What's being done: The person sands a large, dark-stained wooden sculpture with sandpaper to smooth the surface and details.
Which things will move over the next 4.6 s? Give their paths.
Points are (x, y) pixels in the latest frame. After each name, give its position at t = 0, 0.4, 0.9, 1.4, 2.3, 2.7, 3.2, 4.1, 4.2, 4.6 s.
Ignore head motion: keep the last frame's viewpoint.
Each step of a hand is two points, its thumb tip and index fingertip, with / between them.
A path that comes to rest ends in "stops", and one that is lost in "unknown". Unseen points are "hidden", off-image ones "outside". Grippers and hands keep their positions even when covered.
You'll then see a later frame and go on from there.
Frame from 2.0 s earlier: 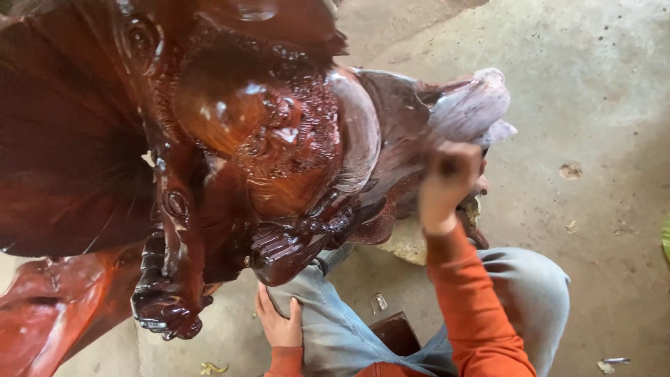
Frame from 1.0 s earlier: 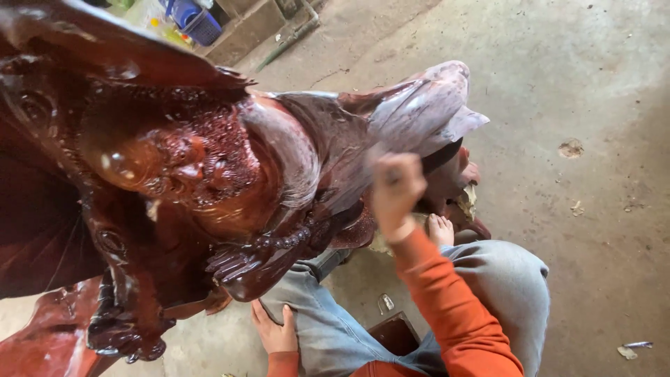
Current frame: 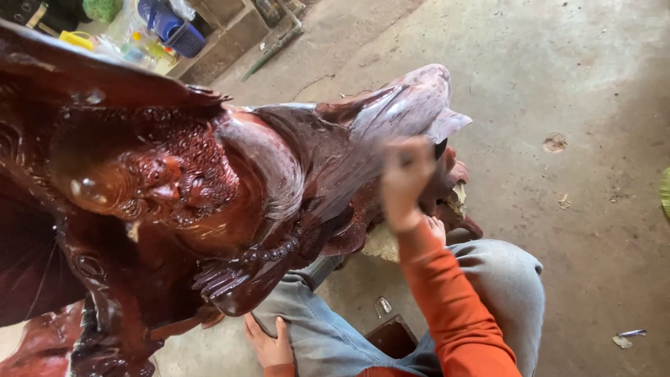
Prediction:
small folded piece of gray sandpaper: (393, 150) (404, 150) (416, 155) (392, 180) (379, 198) (369, 194) (405, 173) (357, 223) (379, 218) (379, 217)
left hand: (280, 321)/(247, 313) (281, 324)/(247, 316) (279, 323)/(245, 315) (280, 323)/(249, 315) (280, 331)/(251, 323) (280, 327)/(250, 320) (280, 327)/(252, 321) (286, 328)/(254, 322) (285, 327)/(251, 321) (278, 339)/(247, 339)
right hand: (385, 139)/(393, 149) (398, 142)/(403, 153) (408, 155)/(413, 161) (385, 173)/(390, 183) (382, 195)/(388, 192) (373, 187)/(382, 186) (401, 173)/(407, 177) (356, 220)/(362, 217) (369, 211)/(375, 210) (374, 209)/(374, 211)

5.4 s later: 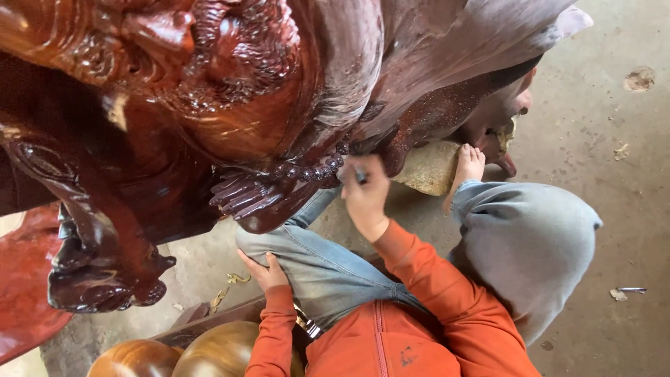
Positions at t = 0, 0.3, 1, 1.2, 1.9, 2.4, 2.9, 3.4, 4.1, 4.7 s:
small folded piece of gray sandpaper: (351, 172) (382, 145) (354, 171) (367, 157) (363, 159) (354, 166) (346, 169) (338, 172) (323, 181) (325, 181)
left hand: (269, 249)/(237, 246) (269, 249)/(237, 247) (271, 249)/(240, 247) (270, 251)/(238, 249) (277, 255)/(243, 244) (289, 247)/(255, 235) (293, 241)/(257, 229) (298, 241)/(262, 228) stops
right hand: (353, 167)/(352, 164) (384, 142)/(392, 146) (355, 164)/(351, 154) (361, 153)/(361, 144) (361, 156)/(354, 152) (352, 155)/(351, 166) (349, 160)/(348, 141) (343, 180)/(335, 158) (329, 196)/(319, 206) (333, 192)/(318, 170)

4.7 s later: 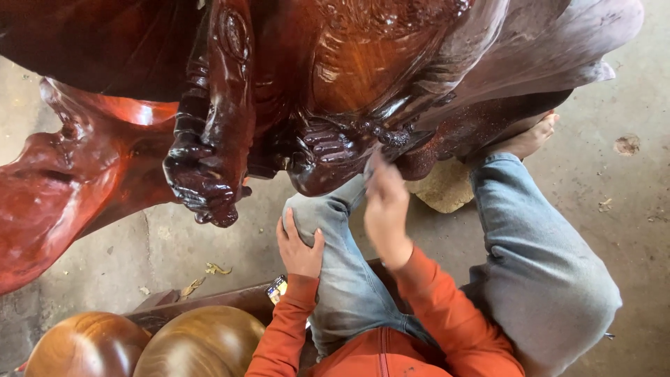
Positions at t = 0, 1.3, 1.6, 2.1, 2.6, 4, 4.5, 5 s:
small folded piece of gray sandpaper: (372, 165) (367, 168) (367, 171) (363, 167) (350, 177) (368, 166) (364, 166) (358, 174)
right hand: (375, 177)/(368, 152) (371, 158)/(375, 160) (371, 160)/(377, 163) (362, 162)/(374, 163) (351, 173)/(348, 185) (366, 165)/(367, 172) (362, 162)/(360, 168) (356, 170)/(356, 178)

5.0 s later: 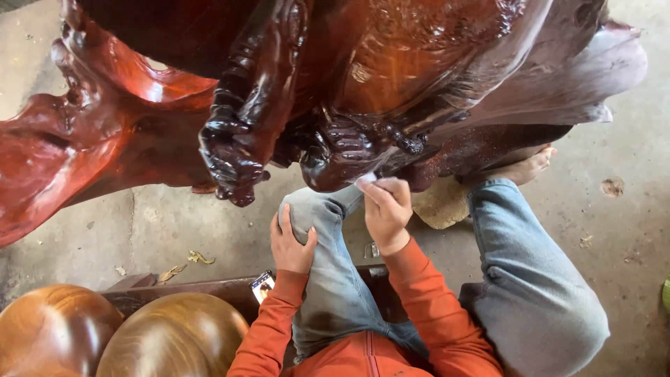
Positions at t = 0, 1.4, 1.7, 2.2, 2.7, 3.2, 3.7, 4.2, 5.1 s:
small folded piece of gray sandpaper: (367, 180) (386, 163) (376, 169) (390, 162) (368, 180) (373, 182) (405, 153) (414, 160) (398, 155)
right hand: (366, 176)/(365, 183) (383, 163)/(374, 166) (374, 169)/(371, 170) (384, 163)/(383, 171) (363, 176)/(360, 181) (375, 179)/(377, 189) (397, 153)/(394, 161) (424, 150)/(419, 159) (405, 152)/(413, 152)

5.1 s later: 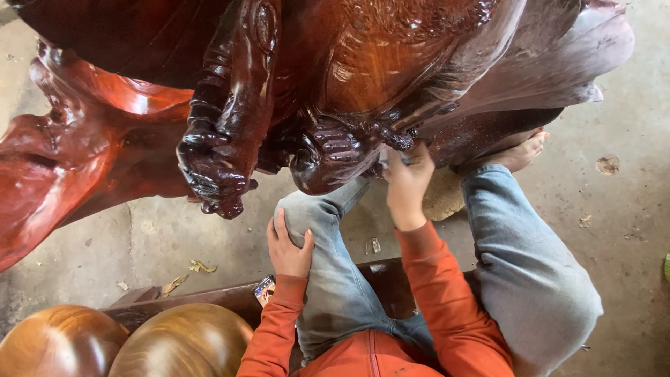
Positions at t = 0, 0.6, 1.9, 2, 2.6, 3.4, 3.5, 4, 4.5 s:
small folded piece of gray sandpaper: (389, 156) (383, 179) (372, 181) (377, 179) (419, 154) (410, 156) (412, 153) (407, 160) (397, 162)
right hand: (396, 152)/(404, 152) (388, 159)/(397, 165) (369, 167)/(374, 170) (373, 165)/(377, 168) (411, 148)/(410, 145) (400, 148)/(408, 156) (405, 145)/(413, 152) (405, 146)/(408, 156) (401, 152)/(402, 159)

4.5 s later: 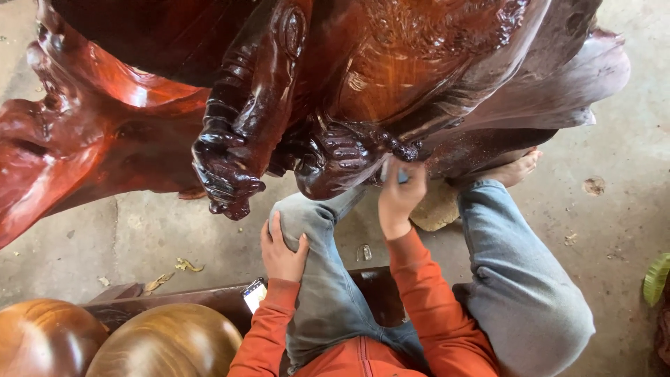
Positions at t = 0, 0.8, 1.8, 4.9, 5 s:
small folded piece of gray sandpaper: (395, 171) (399, 154) (440, 162) (411, 177) (423, 171)
left hand: (306, 237)/(277, 212) (317, 243)/(283, 225) (342, 242)/(314, 219) unknown
right hand: (399, 161)/(400, 168) (392, 153)/(394, 149) (439, 157)/(447, 150) (407, 170)/(412, 173) (416, 160)/(419, 163)

